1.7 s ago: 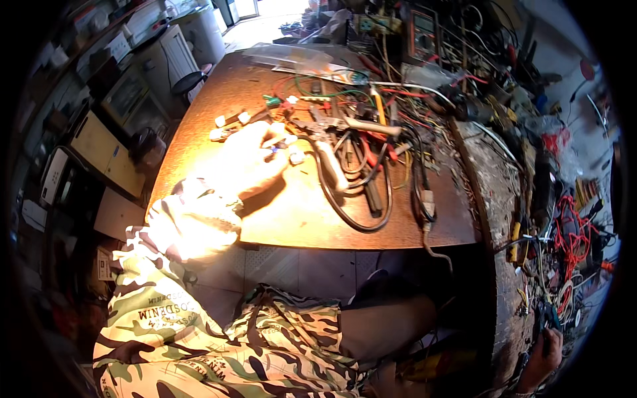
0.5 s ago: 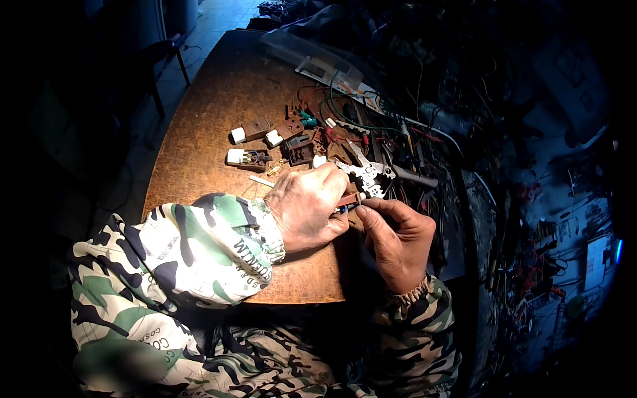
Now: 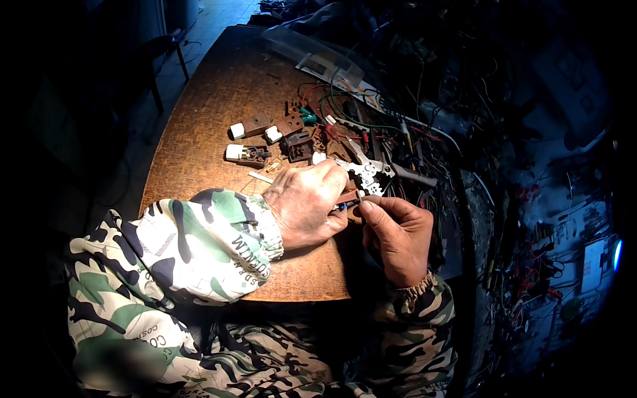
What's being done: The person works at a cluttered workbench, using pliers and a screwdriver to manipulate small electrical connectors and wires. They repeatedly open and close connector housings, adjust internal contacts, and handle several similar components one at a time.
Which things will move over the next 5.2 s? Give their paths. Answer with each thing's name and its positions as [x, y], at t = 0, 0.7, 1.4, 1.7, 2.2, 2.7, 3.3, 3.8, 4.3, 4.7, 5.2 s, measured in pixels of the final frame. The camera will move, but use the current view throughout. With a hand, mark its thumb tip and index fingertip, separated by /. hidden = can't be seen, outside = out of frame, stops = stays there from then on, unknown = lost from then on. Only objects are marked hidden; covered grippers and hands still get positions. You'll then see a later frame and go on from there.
brown plug connector on black power cord: [346, 201] [290, 167] [267, 157] [264, 156] [277, 165] [237, 166] [230, 168] [227, 160] [223, 155] [228, 154] [231, 152]
black angle grinder: [515, 232] [515, 232] [515, 232] [515, 232] [515, 232] [515, 232] [515, 232] [518, 226] [519, 226] [522, 232] [531, 228]
left hand: [338, 209]/[335, 184] [292, 175]/[292, 166] [260, 168]/[266, 157] [257, 166]/[264, 158] [269, 172]/[277, 164] [234, 178]/[235, 154] [237, 171]/[238, 147] [223, 170]/[226, 139] [223, 166]/[223, 133] [235, 160]/[236, 130] [233, 165]/[232, 134]
right hand: [362, 203]/[357, 200] [496, 315]/[498, 313] [488, 324]/[491, 323] [486, 324]/[491, 323] [506, 316]/[510, 315] [496, 223]/[490, 216] [513, 232]/[511, 228] [502, 241]/[521, 239] [505, 245]/[519, 245] [511, 253]/[525, 255] [503, 234]/[509, 240]

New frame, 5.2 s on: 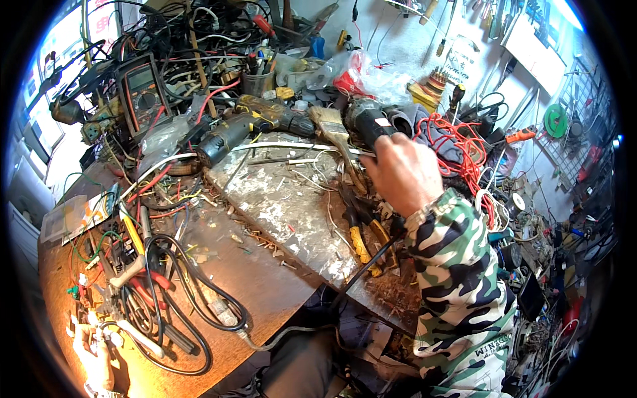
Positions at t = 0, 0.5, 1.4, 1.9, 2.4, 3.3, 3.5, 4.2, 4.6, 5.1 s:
brown plug connector on black power cord: [95, 332] [97, 336] [99, 330] [97, 335] [96, 344] stops
red-handled screwdriver: hidden hidden [419, 134] [406, 88] [364, 98] [352, 102] [355, 101] [360, 101] [364, 100] [377, 95]
wooden-handled paintbrush: [335, 134] [337, 137] [277, 197] stops
left hand: [101, 340]/[87, 320] [101, 344]/[87, 326] [105, 331]/[94, 313] [105, 331]/[94, 314] [105, 325]/[96, 311] [106, 322]/[98, 309] [107, 322]/[99, 309] [109, 321]/[102, 309] stops
right hand: [366, 160]/[385, 156] [353, 173]/[366, 163] [393, 119]/[402, 125] [385, 86]/[398, 83] [353, 102]/[363, 92] [344, 109]/[353, 95] [346, 108]/[355, 95] [349, 106]/[360, 95] [353, 104]/[364, 93] [353, 112]/[348, 112]

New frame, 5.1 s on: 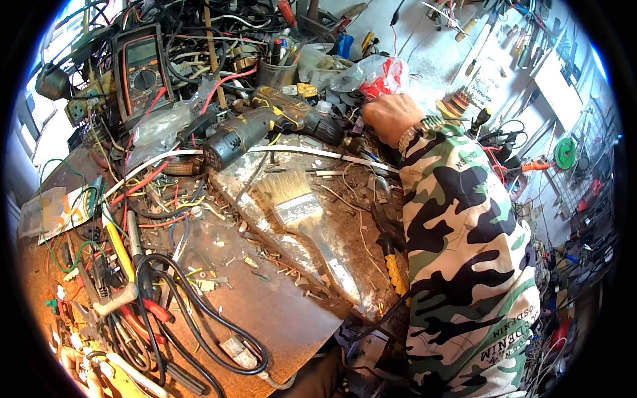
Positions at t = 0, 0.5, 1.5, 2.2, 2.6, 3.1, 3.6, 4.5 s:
brown plug connector on black power cord: [84, 362] [88, 372] [93, 374] [97, 352] [101, 335] [106, 344] stops
red-handled screwdriver: [410, 107] [416, 104] hidden hidden [111, 326] [148, 365] [128, 342] hidden
left hand: [94, 334]/[87, 320] [97, 331]/[92, 319] [97, 334]/[93, 324] [102, 366]/[93, 353] [104, 347]/[97, 325] [107, 358]/[107, 336] stops
right hand: [380, 121]/[373, 120] [368, 128]/[368, 127] [369, 129]/[370, 122] [365, 92]/[369, 85] [111, 336]/[105, 332] [110, 346]/[109, 333] [112, 350]/[102, 322] [113, 361]/[108, 354]

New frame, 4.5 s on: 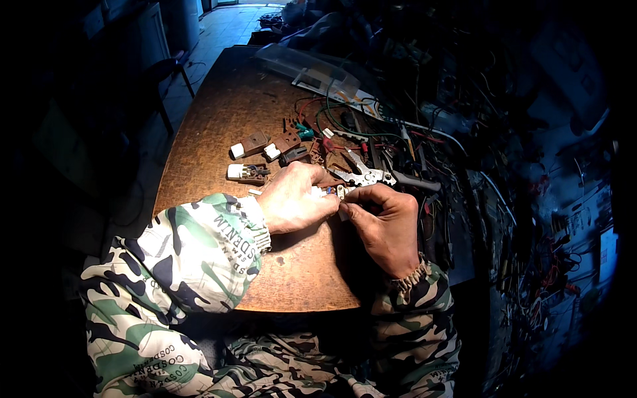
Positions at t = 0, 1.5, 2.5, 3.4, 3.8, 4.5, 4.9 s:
red-handled screwdriver: hidden [432, 243] [424, 202] [408, 168] [390, 140] [383, 139] [383, 140]
left hand: [334, 201]/[329, 186] [335, 198]/[325, 197] [334, 199]/[328, 196] [342, 181]/[336, 201] [337, 176]/[332, 196] stops
right hand: [344, 204]/[345, 197] [411, 254]/[426, 226] [411, 208]/[438, 184] [404, 163]/[416, 136] [386, 125]/[391, 111] [385, 113]/[385, 102] [384, 116]/[387, 105]

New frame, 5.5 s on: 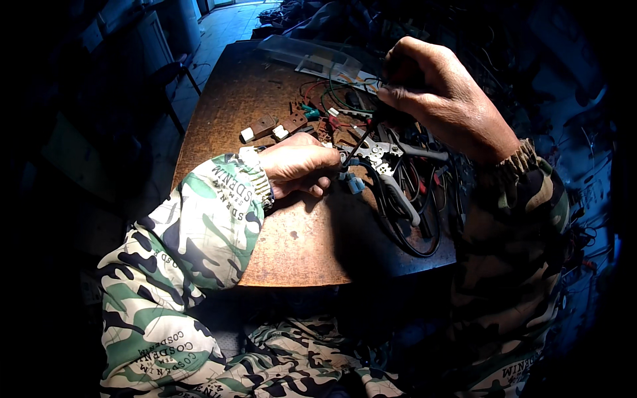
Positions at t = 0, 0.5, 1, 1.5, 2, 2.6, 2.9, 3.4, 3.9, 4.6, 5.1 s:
red-handled screwdriver: [384, 107] [387, 110] [384, 100] [386, 104] [377, 120] [393, 116] [395, 123] [380, 140] [389, 132] [390, 140] [391, 137]
right hand: [382, 89]/[387, 79] [383, 99]/[395, 91] [386, 102]/[387, 86] [369, 97]/[399, 100] [373, 102]/[394, 100] [374, 120]/[392, 90] [383, 131]/[392, 93] [387, 130]/[391, 87] [389, 137]/[382, 88] [396, 141]/[390, 87] [391, 142]/[401, 116]

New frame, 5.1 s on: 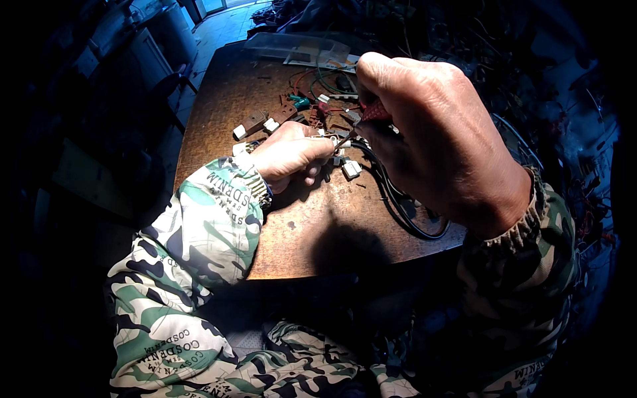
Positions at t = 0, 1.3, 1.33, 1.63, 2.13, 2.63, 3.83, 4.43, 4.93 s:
brown plug connector on black power cord: [330, 143] [327, 142] [326, 142] [326, 145] [331, 147] [339, 149] [334, 131] [353, 154] [352, 149]
red-handled screwdriver: [370, 114] [373, 118] [372, 116] [389, 120] [443, 168] [444, 168] [420, 171] stops
left hand: [334, 149]/[328, 157] [334, 149]/[327, 159] [333, 149]/[325, 159] [333, 152]/[325, 159] [329, 145]/[327, 157] [330, 146]/[337, 153] [323, 139]/[327, 119] [337, 166]/[341, 146] [333, 160]/[339, 144]
right hand: [375, 120]/[375, 89] [366, 117]/[392, 110] [364, 113]/[392, 109] [394, 108]/[424, 114] [444, 161]/[442, 154] [447, 166]/[446, 154] [415, 173]/[423, 162] stops

